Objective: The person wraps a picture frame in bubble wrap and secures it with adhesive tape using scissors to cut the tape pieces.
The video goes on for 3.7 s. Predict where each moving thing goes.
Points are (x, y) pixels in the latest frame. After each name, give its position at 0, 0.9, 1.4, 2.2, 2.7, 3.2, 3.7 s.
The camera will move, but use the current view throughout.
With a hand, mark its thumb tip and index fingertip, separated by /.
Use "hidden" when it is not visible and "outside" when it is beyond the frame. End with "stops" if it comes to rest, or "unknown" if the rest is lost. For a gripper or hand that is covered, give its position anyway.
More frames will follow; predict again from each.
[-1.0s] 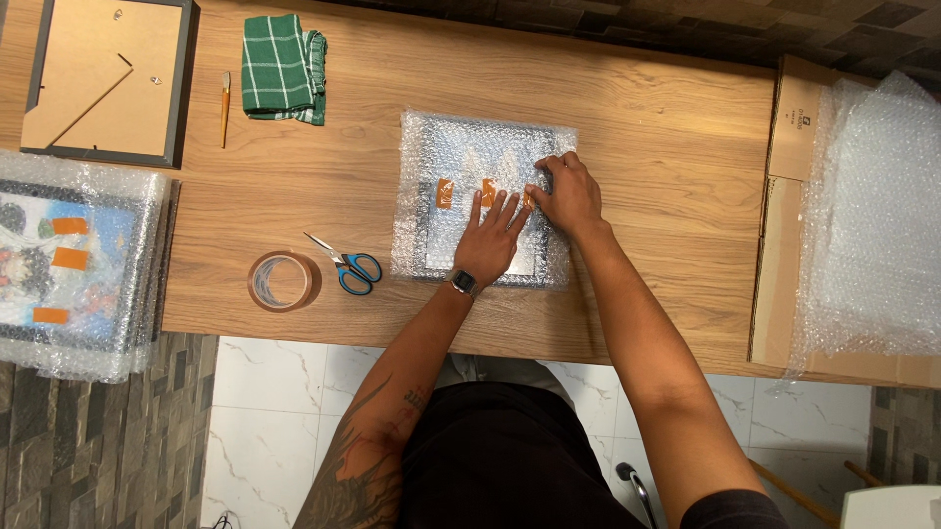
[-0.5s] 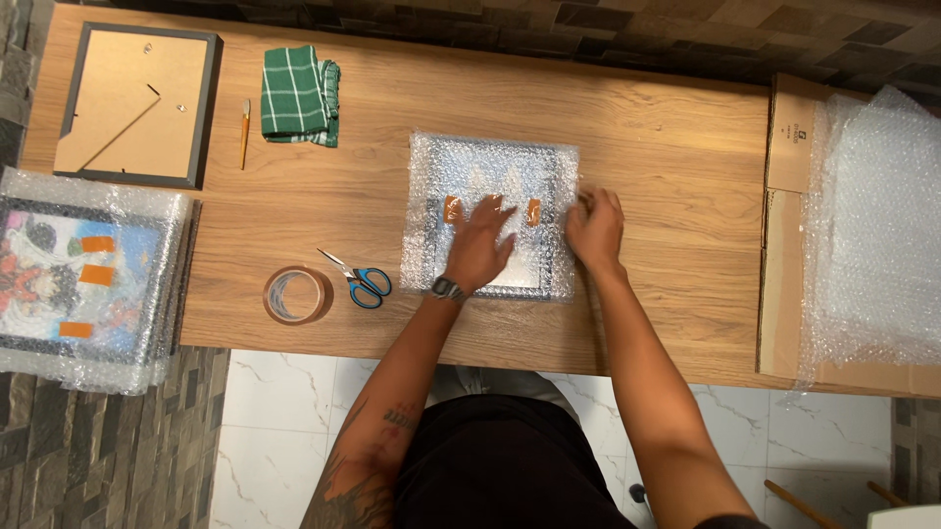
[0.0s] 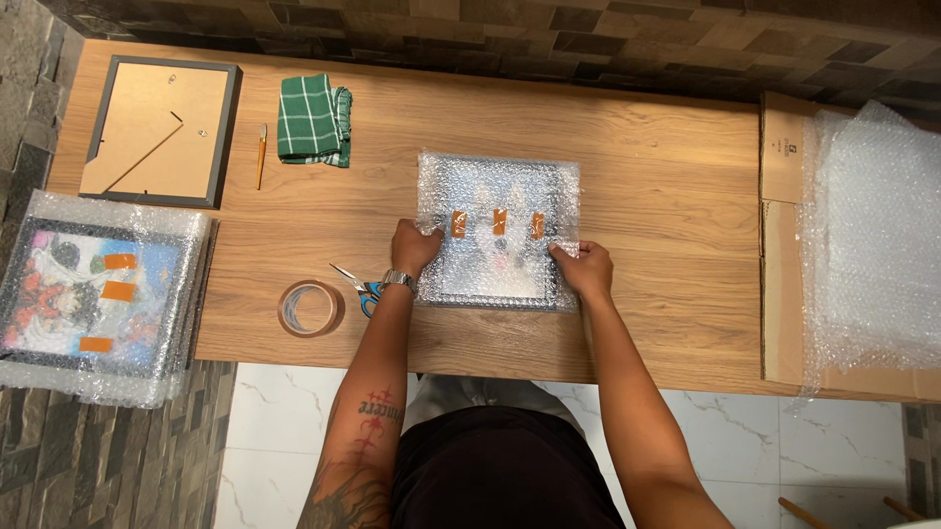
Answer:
bubble-wrapped dog picture frame with orange tape: (497, 232) (504, 240) (450, 230) (103, 294) (95, 300) (64, 306) (70, 307)
left hand: (443, 230)/(422, 225) (445, 238)/(439, 239) (387, 246)/(377, 246) (92, 351)/(94, 357) (81, 359)/(79, 368) (52, 361)/outside (100, 344)/(53, 349)
right hand: (552, 249)/(572, 248) (554, 244)/(558, 241) (514, 223)/(517, 210) (108, 247)/(115, 235) (118, 241)/(123, 232) (105, 246)/(78, 213) (129, 254)/(114, 239)

